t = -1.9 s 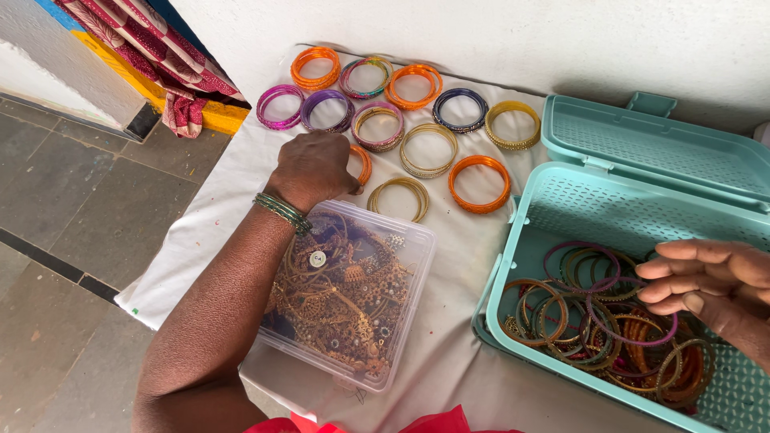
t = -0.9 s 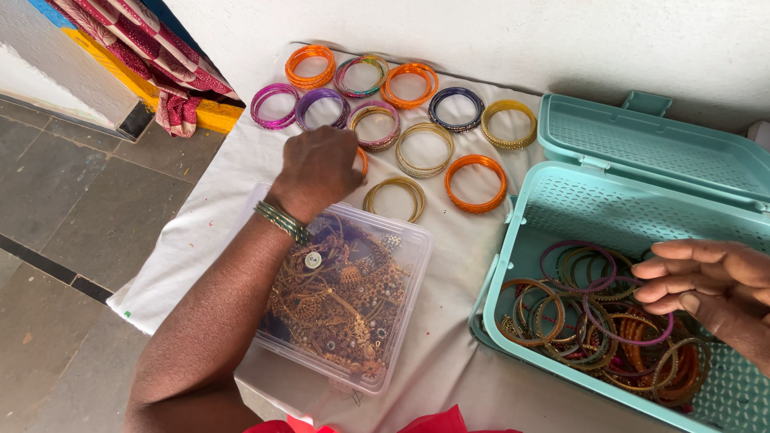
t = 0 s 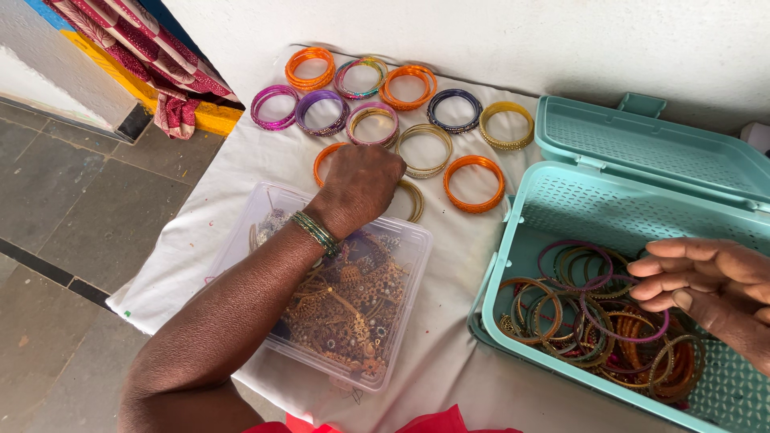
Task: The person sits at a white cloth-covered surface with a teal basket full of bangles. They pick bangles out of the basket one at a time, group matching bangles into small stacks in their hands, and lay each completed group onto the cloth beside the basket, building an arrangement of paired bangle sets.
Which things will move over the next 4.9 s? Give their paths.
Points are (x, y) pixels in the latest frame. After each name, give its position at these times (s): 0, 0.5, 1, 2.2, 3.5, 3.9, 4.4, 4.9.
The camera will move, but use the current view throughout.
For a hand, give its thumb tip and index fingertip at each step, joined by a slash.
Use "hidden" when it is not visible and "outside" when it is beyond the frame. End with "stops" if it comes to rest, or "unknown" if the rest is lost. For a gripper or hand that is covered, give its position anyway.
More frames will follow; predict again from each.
left hand: (382, 179)/(387, 177) (385, 179)/(391, 179) (388, 180)/(393, 177) (380, 173)/(386, 170) (453, 230)/(462, 221) (573, 310)/(576, 309) (535, 310)/(580, 288) (539, 313)/(572, 288)
right hand: (683, 289)/(658, 247) (684, 289)/(657, 248) (683, 289)/(656, 250) (683, 292)/(654, 249) (675, 312)/(651, 262) (653, 344)/(626, 290) (666, 358)/(617, 298) (657, 356)/(614, 307)

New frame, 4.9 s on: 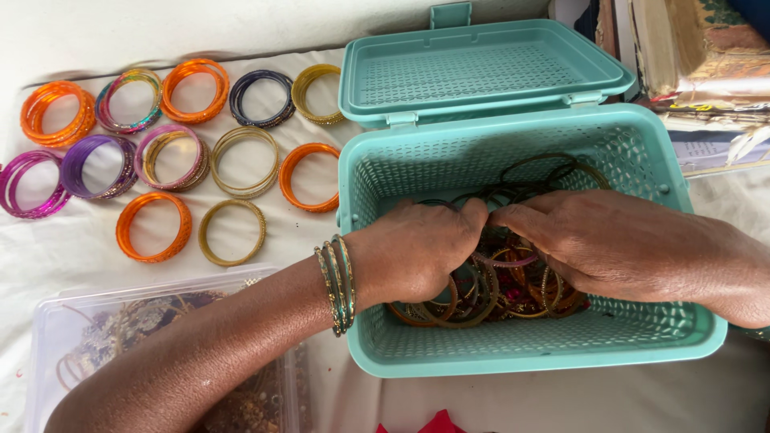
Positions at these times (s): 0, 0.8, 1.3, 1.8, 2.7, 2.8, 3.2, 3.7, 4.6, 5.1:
bunch of orange, gold and pink bangles: hidden (459, 260) (491, 244) (483, 209) (475, 200) (475, 200) (481, 194) (474, 220) (463, 167) (482, 165)
white bangles: hidden hidden (505, 237) (504, 197) (488, 197) (489, 196) (500, 186) (535, 185) (542, 157) (519, 167)
left hand: (438, 267)/(458, 229) (428, 269)/(429, 265) (462, 228)/(494, 207) (458, 186)/(474, 158) (452, 170)/(470, 141) (455, 168)/(473, 137) (463, 183)/(459, 152) (510, 203)/(477, 198) (457, 160)/(456, 108) (474, 166)/(475, 110)
right hand: (550, 257)/(502, 226) (571, 268)/(505, 235) (532, 226)/(501, 191) (531, 200)/(486, 149) (520, 219)/(491, 180) (515, 235)/(481, 184) (512, 234)/(516, 208) (563, 168)/(553, 164) (577, 126)/(538, 112) (573, 123)/(523, 110)

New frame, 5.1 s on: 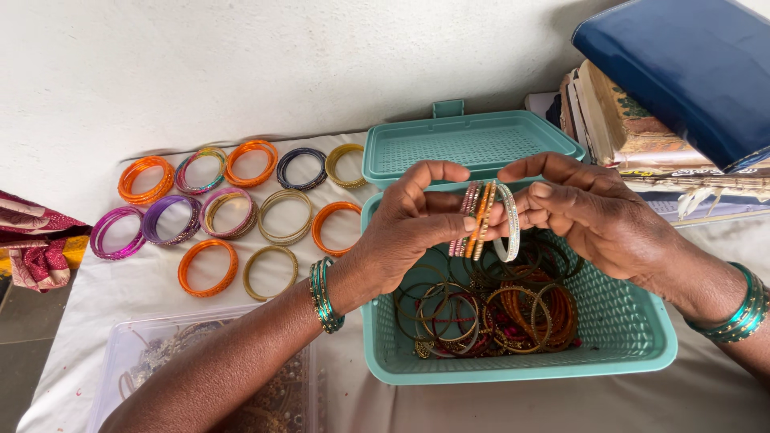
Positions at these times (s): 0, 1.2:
bunch of orange, gold and pink bangles: (473, 220) (485, 233)
left hand: (466, 220)/(466, 179) (479, 234)/(485, 196)
right hand: (542, 188)/(505, 179) (525, 213)/(496, 193)

